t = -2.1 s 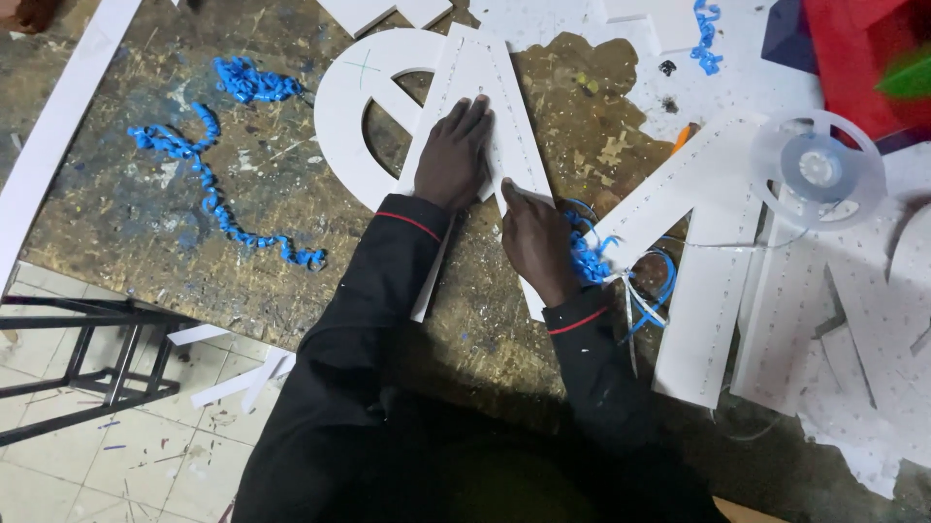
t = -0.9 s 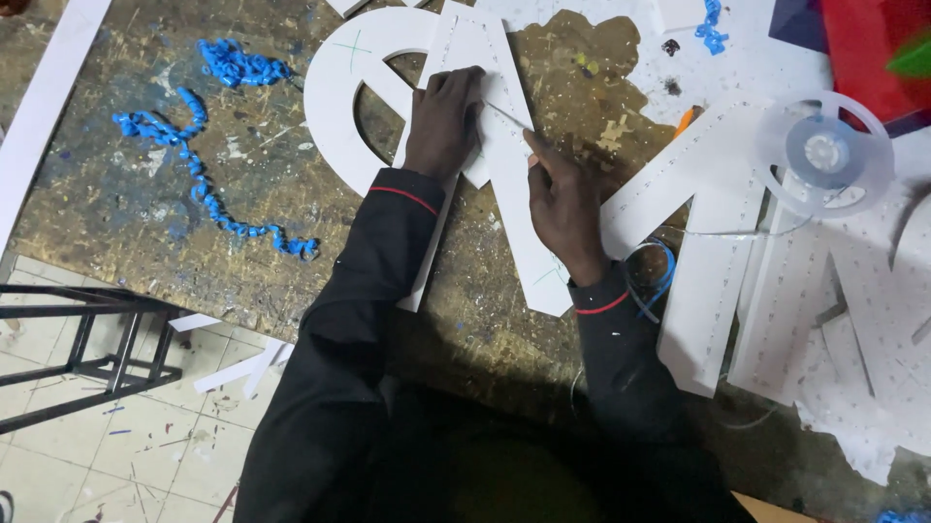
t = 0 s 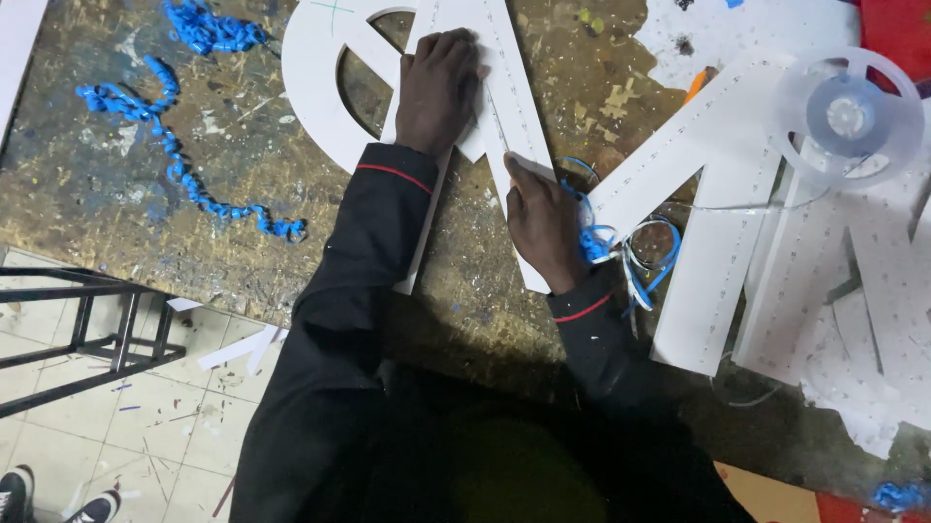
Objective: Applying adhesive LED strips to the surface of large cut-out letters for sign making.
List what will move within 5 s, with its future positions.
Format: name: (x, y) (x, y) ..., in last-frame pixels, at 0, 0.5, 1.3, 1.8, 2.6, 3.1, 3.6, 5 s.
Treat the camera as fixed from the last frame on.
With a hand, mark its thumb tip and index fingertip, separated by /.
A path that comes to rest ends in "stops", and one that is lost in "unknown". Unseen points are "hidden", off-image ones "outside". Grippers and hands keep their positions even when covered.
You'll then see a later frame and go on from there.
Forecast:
large white letter M: (567, 218) (567, 218) (543, 194) (528, 170) stops
white LED strip: (633, 269) (635, 270) (616, 225) (611, 242) (604, 225) (610, 245) (612, 261) (619, 254)
curly blue backing tape: (594, 240) (594, 240) (642, 228) (571, 287) (557, 262) (596, 324) (584, 282) (584, 282)
left hand: (476, 74)/(476, 52) (489, 79)/(478, 53) (486, 91)/(454, 30) (468, 76)/(435, 24) (488, 107)/(442, 38) (487, 108)/(452, 58) (500, 137)/(459, 68) (530, 227)/(529, 225)
right hand: (514, 189)/(507, 156) (510, 195)/(503, 159) (544, 232)/(532, 197) (553, 303)/(546, 275) (556, 269)/(546, 246) (613, 299)/(612, 289) (537, 248)/(521, 220) (542, 253)/(530, 235)

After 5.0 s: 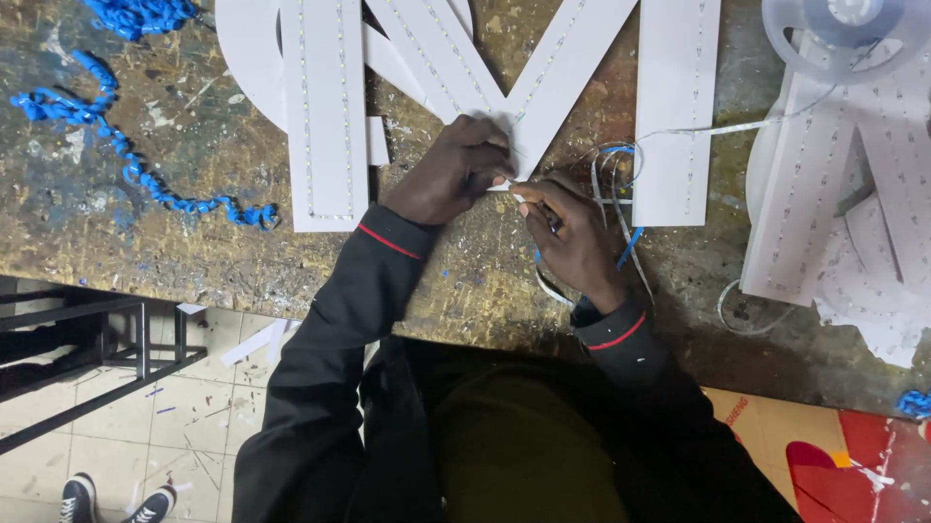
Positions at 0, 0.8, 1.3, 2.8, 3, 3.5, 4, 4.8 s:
large white letter M: (506, 116) (506, 116) (506, 116) (509, 112) (508, 108) (511, 112) (491, 112) (472, 115)
white LED strip: (611, 196) (604, 178) (594, 183) (571, 200) (568, 193) (575, 197) (573, 150) (541, 183)
curly blue backing tape: (541, 259) (541, 259) (541, 259) (541, 259) (541, 259) (541, 259) (586, 218) (647, 314)
left hand: (513, 181)/(513, 179) (505, 170)/(504, 137) (501, 159)/(499, 145) (515, 166)/(517, 154) (508, 170)/(518, 156) (531, 167)/(520, 149) (515, 186)/(504, 127) (494, 179)/(477, 136)
right hand: (528, 206)/(513, 189) (535, 167)/(526, 158) (525, 162)/(530, 160) (533, 119)/(546, 130) (534, 116)/(545, 128) (536, 132)/(552, 99) (599, 159)/(596, 130) (626, 299)/(610, 250)

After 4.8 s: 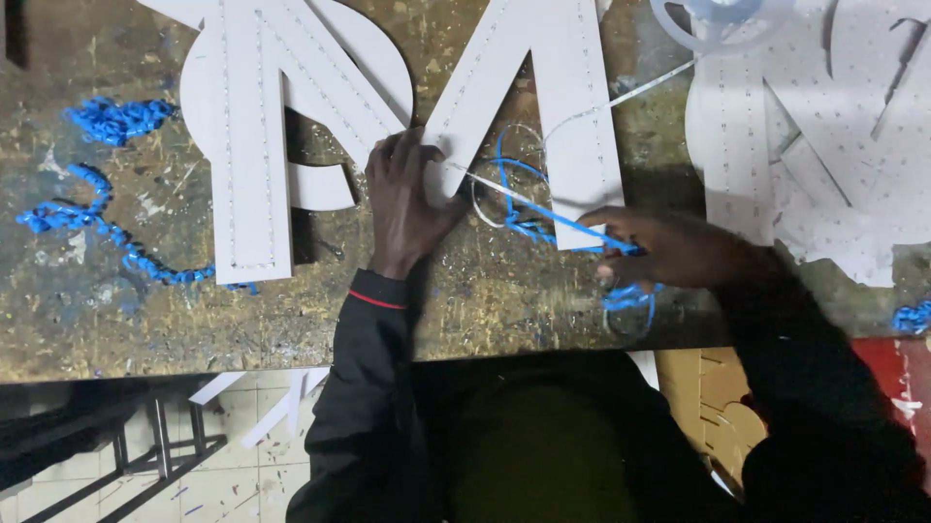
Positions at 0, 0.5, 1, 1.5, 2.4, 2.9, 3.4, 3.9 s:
large white letter M: (429, 145) (439, 139) (428, 147) (424, 160) (422, 169) (427, 163) (481, 183) (490, 184)
white LED strip: (502, 189) (521, 201) (527, 176) (522, 184) (518, 190) (526, 182) (575, 197) (575, 199)
curly blue backing tape: (626, 283) (620, 301) (648, 67) (597, 148) stops
left hand: (461, 196)/(437, 161) (486, 174)/(450, 146) (467, 196)/(443, 156) (452, 186)/(437, 175) (447, 192)/(441, 181) (449, 195)/(451, 189) (508, 214)/(502, 207) (514, 217)/(511, 210)
right hand: (602, 272)/(578, 234) (633, 306)/(597, 209) (602, 70)/(589, 40) (523, 121)/(502, 128) (475, 162)/(476, 152) (513, 102)/(522, 99) (549, 94)/(560, 88) (567, 86)/(562, 95)

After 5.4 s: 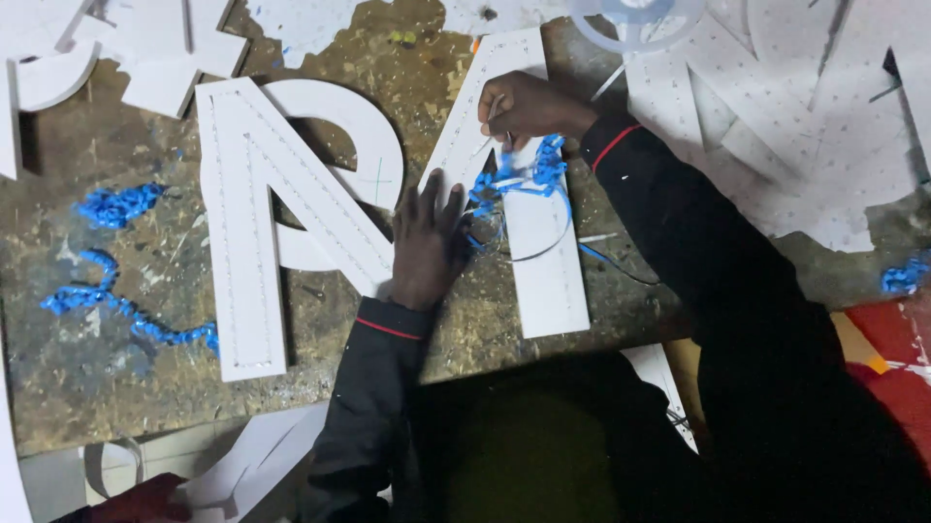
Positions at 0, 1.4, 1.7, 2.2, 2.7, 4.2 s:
large white letter M: (407, 247) (369, 253) (371, 251) (344, 231) (351, 245) (351, 233)
white LED strip: (509, 218) (481, 230) (466, 207) (472, 178) (516, 186) (487, 176)
curly blue backing tape: (527, 171) (499, 147) (486, 166) (537, 269) (574, 11) (571, 23)
left hand: (467, 231)/(459, 188) (468, 190)/(475, 140) (456, 168)/(457, 124) (408, 110)/(400, 73) (424, 135)/(421, 124) (434, 77)/(425, 73)
right hand: (480, 129)/(485, 124) (484, 119)/(489, 107) (472, 149)/(471, 101) (536, 246)/(504, 176) (614, 20)/outside (451, 61)/(442, 62)

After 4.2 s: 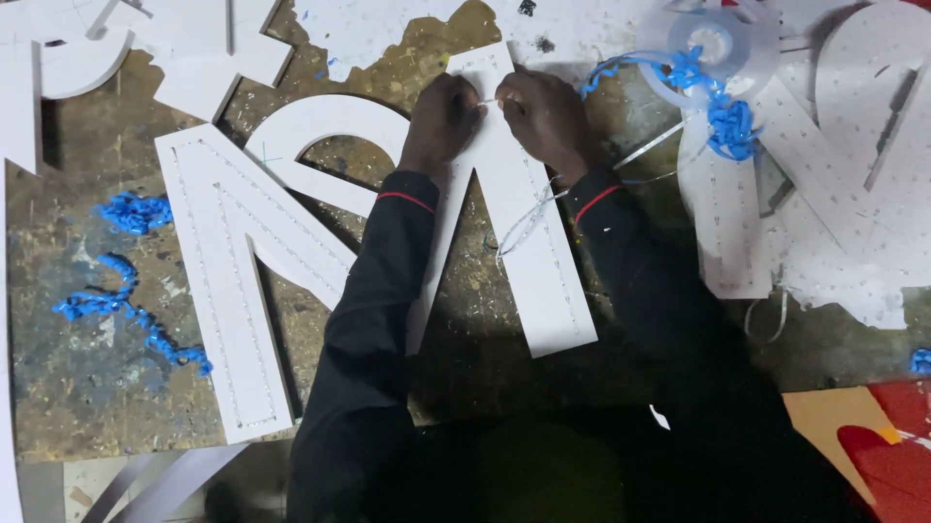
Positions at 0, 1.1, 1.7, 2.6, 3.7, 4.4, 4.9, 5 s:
white LED strip: (527, 218) (531, 226) (536, 234) (533, 238) (526, 232) (521, 239) (506, 247) (504, 248)
left hand: (481, 109)/(473, 105) (484, 110)/(480, 108) (473, 113)/(479, 104) (469, 112)/(482, 106) (466, 115)/(481, 114) (474, 111)/(483, 109) (498, 165)/(492, 125) (498, 165)/(493, 124)
right hand: (508, 102)/(498, 102) (493, 153)/(482, 133) (505, 176)/(492, 157) (497, 181)/(485, 165) (518, 193)/(505, 165) (508, 210)/(499, 175) (496, 206)/(494, 169) (496, 209)/(495, 172)

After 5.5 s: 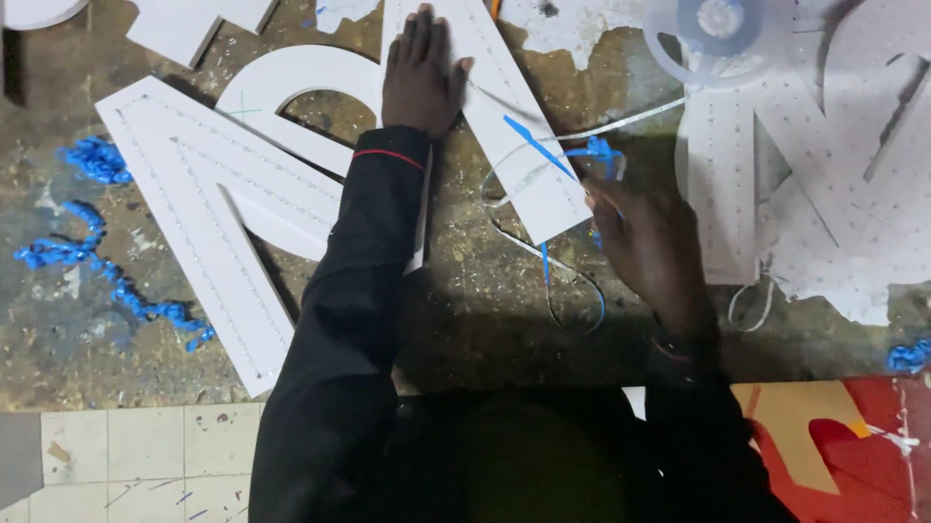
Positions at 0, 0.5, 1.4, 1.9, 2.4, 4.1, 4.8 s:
large white letter M: (371, 211) (372, 204) (374, 202) (367, 187) (359, 172) stops
white LED strip: (509, 189) (503, 175) (520, 232) (526, 237) (533, 242) (531, 242) (532, 259)
curly blue backing tape: (589, 153) (559, 198) (634, 227) (597, 260) (637, 256) stops
left hand: (467, 60)/(440, 16) (467, 79)/(452, 41) (473, 70)/(454, 48) unknown
right hand: (596, 202)/(587, 190) (561, 181)/(557, 153) (552, 206)/(538, 178) (606, 291)/(593, 271) (493, 175)/(504, 120) (525, 177)/(500, 143) (547, 213)/(523, 186)

